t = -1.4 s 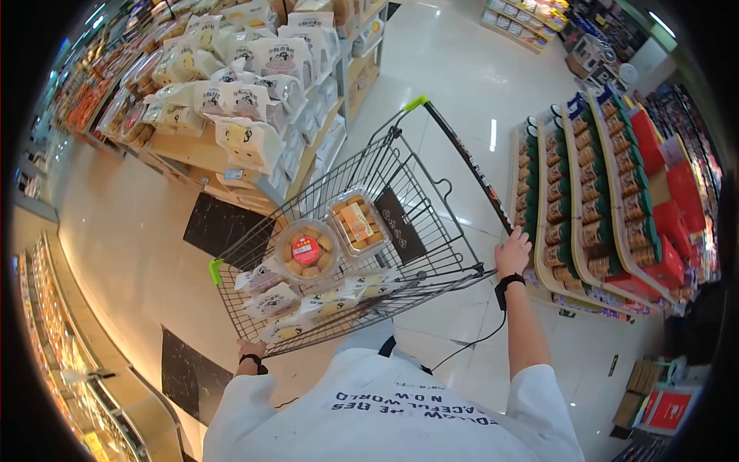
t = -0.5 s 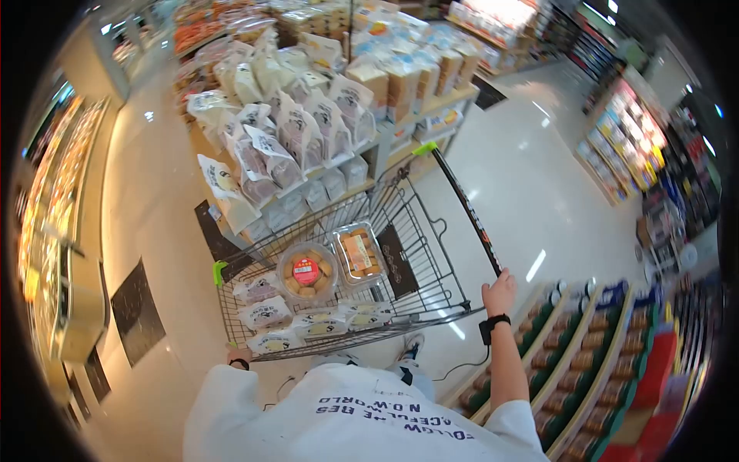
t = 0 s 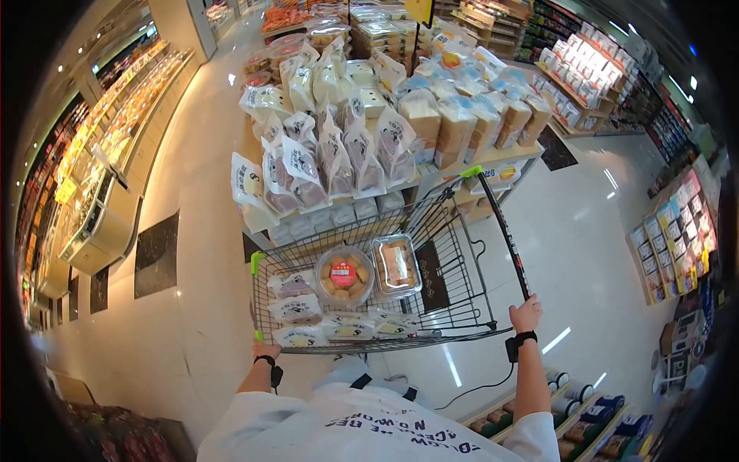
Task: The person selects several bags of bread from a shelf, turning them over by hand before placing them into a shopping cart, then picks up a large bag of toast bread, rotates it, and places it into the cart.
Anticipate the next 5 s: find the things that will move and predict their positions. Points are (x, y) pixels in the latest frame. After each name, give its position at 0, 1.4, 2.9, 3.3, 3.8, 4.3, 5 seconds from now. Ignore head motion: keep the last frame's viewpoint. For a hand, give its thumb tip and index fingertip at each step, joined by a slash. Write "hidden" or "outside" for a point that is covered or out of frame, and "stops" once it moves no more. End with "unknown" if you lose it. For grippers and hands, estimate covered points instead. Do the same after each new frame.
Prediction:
wire shopping cart with green corners: (379, 275) (500, 223) stops
white bag of purple bread with cartoon eyes: (365, 159) (392, 184) (411, 246) (422, 253) (415, 238) (429, 245) (439, 250)
left hand: (279, 347)/(253, 338) (376, 143)/(374, 139) (390, 195)/(386, 196) (401, 266)/(404, 262) unknown
right hand: (515, 309)/(536, 295) (399, 145)/(399, 158) (472, 229)/(472, 243) (485, 225)/(482, 241) (491, 257)/(482, 233) (498, 265)/(489, 239) (499, 257)/(492, 240)

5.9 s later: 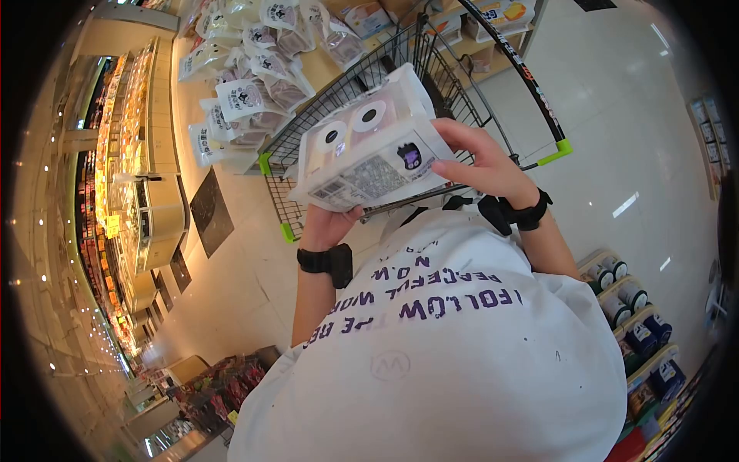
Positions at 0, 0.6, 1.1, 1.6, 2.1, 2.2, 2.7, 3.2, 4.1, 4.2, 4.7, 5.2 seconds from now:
white bag of purple bread with cartoon eyes: (369, 141) (383, 154) (384, 153) (321, 192) (308, 186) (308, 186) (270, 190) (242, 195) (281, 172) (294, 184) (295, 191) (319, 188)
left hand: (322, 177)/(344, 169) (338, 182)/(360, 177) (326, 188)/(363, 168) (333, 186)/(360, 170) (291, 183)/(314, 168) (291, 184)/(314, 171) (288, 207)/(303, 198) (271, 211)/(267, 194) (237, 203)/(239, 192) (245, 218)/(248, 209) (257, 225)/(261, 217) (273, 206)/(277, 196)
right hand: (439, 167)/(421, 133) (444, 138)/(436, 113) (395, 133)/(378, 125) (396, 183)/(348, 97) (376, 137)/(363, 143) (370, 136)/(360, 143) (298, 166)/(307, 170) (261, 171)/(265, 169) (339, 148)/(321, 158) (341, 158)/(326, 162) (331, 171)/(329, 168) (360, 177)/(362, 180)

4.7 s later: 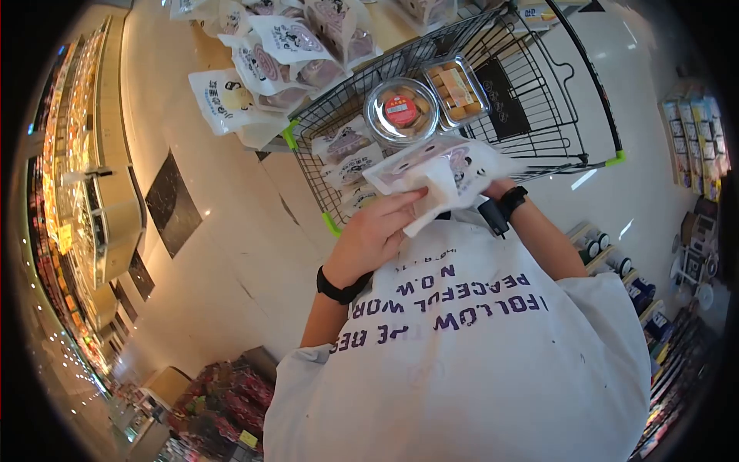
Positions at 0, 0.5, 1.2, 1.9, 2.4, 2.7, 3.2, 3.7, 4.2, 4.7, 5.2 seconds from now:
wire shopping cart with green corners: (450, 115) (450, 115) (450, 115) (450, 115) (450, 115) (450, 115) (450, 115) (450, 115) (450, 115) (460, 108) (467, 105)
white bag of purple bread with cartoon eyes: (436, 176) (451, 172) (440, 173) (335, 138) (332, 140) (323, 124) (325, 141) (333, 125) (334, 127) (379, 127) (379, 127)
left hand: (403, 226)/(415, 215) (419, 196)/(423, 183) (405, 186)/(413, 174) (324, 170)/(322, 167) (312, 154)/(313, 147) (300, 135)/(302, 132) (351, 166)/(349, 158) (338, 141)/(326, 119) (336, 138)/(319, 120) (336, 219)/(318, 216) (380, 219)/(352, 221)
right hand: (464, 153)/(447, 147) (481, 162)/(469, 164) (480, 171)/(472, 163) (364, 132)/(359, 132) (360, 148)/(354, 132) (338, 102)/(344, 104) (331, 120)/(333, 119) (379, 125)/(381, 106) (537, 146)/(536, 142) (617, 143)/(622, 125) (626, 142)/(629, 137)

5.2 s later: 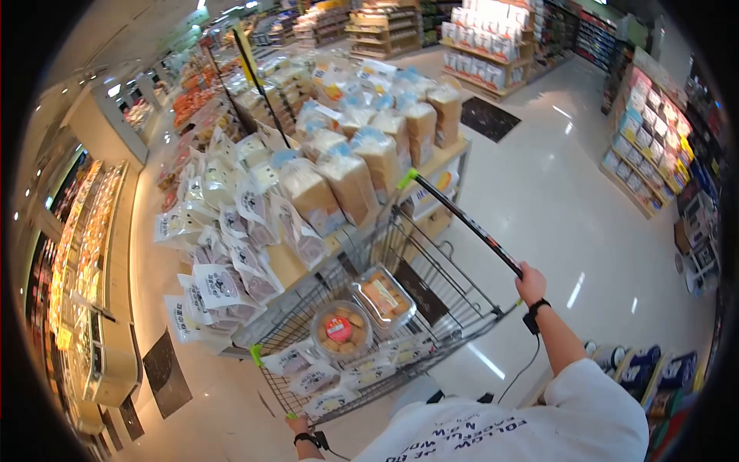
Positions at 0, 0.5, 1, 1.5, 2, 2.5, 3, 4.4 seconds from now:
wire shopping cart with green corners: (381, 310) (417, 292) (437, 272) (443, 259) (454, 247) stops
large toast loaf in clear and blue bag: (349, 185) (349, 185) (349, 185) (349, 185) (349, 185) (344, 180) (357, 196) (493, 167)
left hand: (307, 415)/(288, 415) (348, 400)/(316, 398) (390, 373)/(371, 383) (353, 324)/(357, 332) (337, 177)/(325, 175) (339, 192)/(326, 190) (336, 216)/(350, 216) (497, 192)/(481, 189)
right hand: (519, 278)/(521, 269) (554, 252)/(556, 246) (565, 216)/(566, 209) (564, 196)/(563, 188) (434, 188)/(421, 174) (338, 169)/(337, 156) (342, 171)/(342, 165) (535, 129)/(515, 123)

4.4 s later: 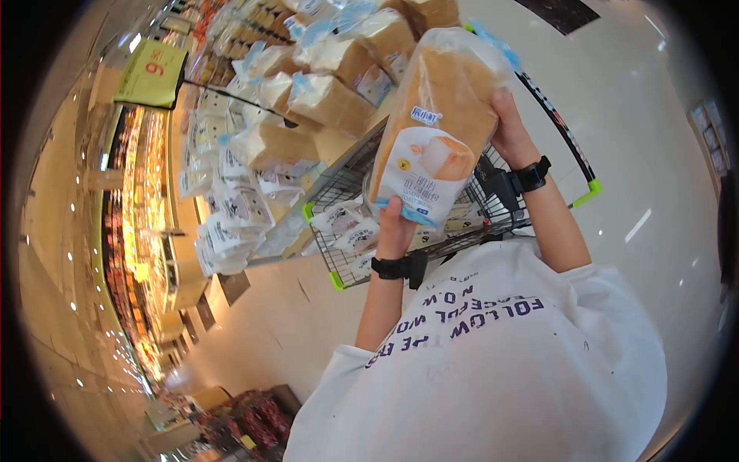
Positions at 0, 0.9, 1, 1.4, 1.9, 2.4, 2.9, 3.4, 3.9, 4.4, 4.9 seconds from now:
large toast loaf in clear and blue bag: (439, 129) (430, 117) (427, 117) (403, 126) (404, 123) (410, 122) (408, 127) (385, 145) (370, 152) (376, 148) (386, 150)
left hand: (391, 202)/(402, 172) (391, 209)/(370, 172) (377, 207)/(366, 172) (370, 212)/(384, 186) (372, 194)/(398, 170) (376, 188)/(422, 172) (381, 216)/(368, 182) (352, 238)/(367, 202) (389, 222)/(386, 194) (396, 235)/(433, 210) (342, 242)/(377, 202)
right hand: (493, 89)/(474, 63) (504, 76)/(469, 68) (501, 78)/(466, 71) (483, 83)/(444, 80) (481, 98)/(445, 74) (467, 98)/(449, 73) (460, 102)/(434, 83) (453, 142)/(419, 106) (460, 166)/(427, 105) (454, 130)/(411, 130) (454, 125)/(432, 124)

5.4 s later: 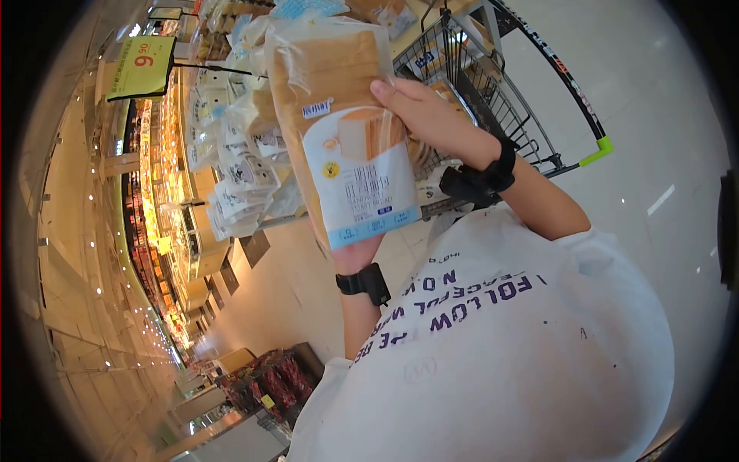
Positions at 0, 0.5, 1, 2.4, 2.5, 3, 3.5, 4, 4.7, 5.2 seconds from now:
large toast loaf in clear and blue bag: (343, 129) (359, 134) (365, 136) (389, 132) (385, 132) (313, 134) (293, 177) (379, 211) (369, 210) (371, 207)
left hand: (315, 204)/(350, 172) (313, 196)/(360, 170) (313, 179)/(369, 155) (331, 175)/(387, 160) (330, 178)/(384, 162) (316, 205)/(339, 179) (314, 199)/(335, 177) (332, 238)/(350, 225) (355, 211)/(348, 207) (398, 215)/(385, 198)
right hand: (377, 86)/(375, 105) (386, 88)/(384, 108) (394, 85)/(396, 105) (400, 89)/(400, 103) (399, 88)/(399, 102) (358, 123)/(373, 126) (255, 143)/(231, 102) (410, 171)/(411, 170) (399, 203)/(403, 204) (431, 200)/(438, 203)

